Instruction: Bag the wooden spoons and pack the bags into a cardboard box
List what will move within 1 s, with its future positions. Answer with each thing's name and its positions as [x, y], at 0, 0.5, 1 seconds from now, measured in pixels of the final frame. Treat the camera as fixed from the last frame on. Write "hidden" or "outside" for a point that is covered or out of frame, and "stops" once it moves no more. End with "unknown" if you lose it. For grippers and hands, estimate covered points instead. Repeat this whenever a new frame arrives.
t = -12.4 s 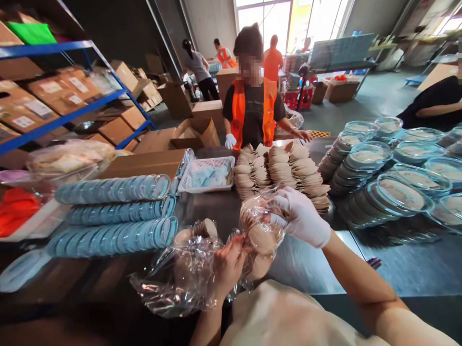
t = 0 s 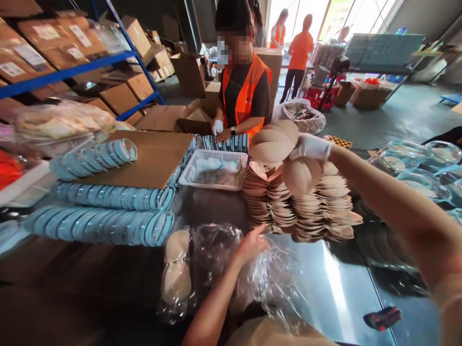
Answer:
clear plastic bag: [263, 274] [273, 254] [281, 238]

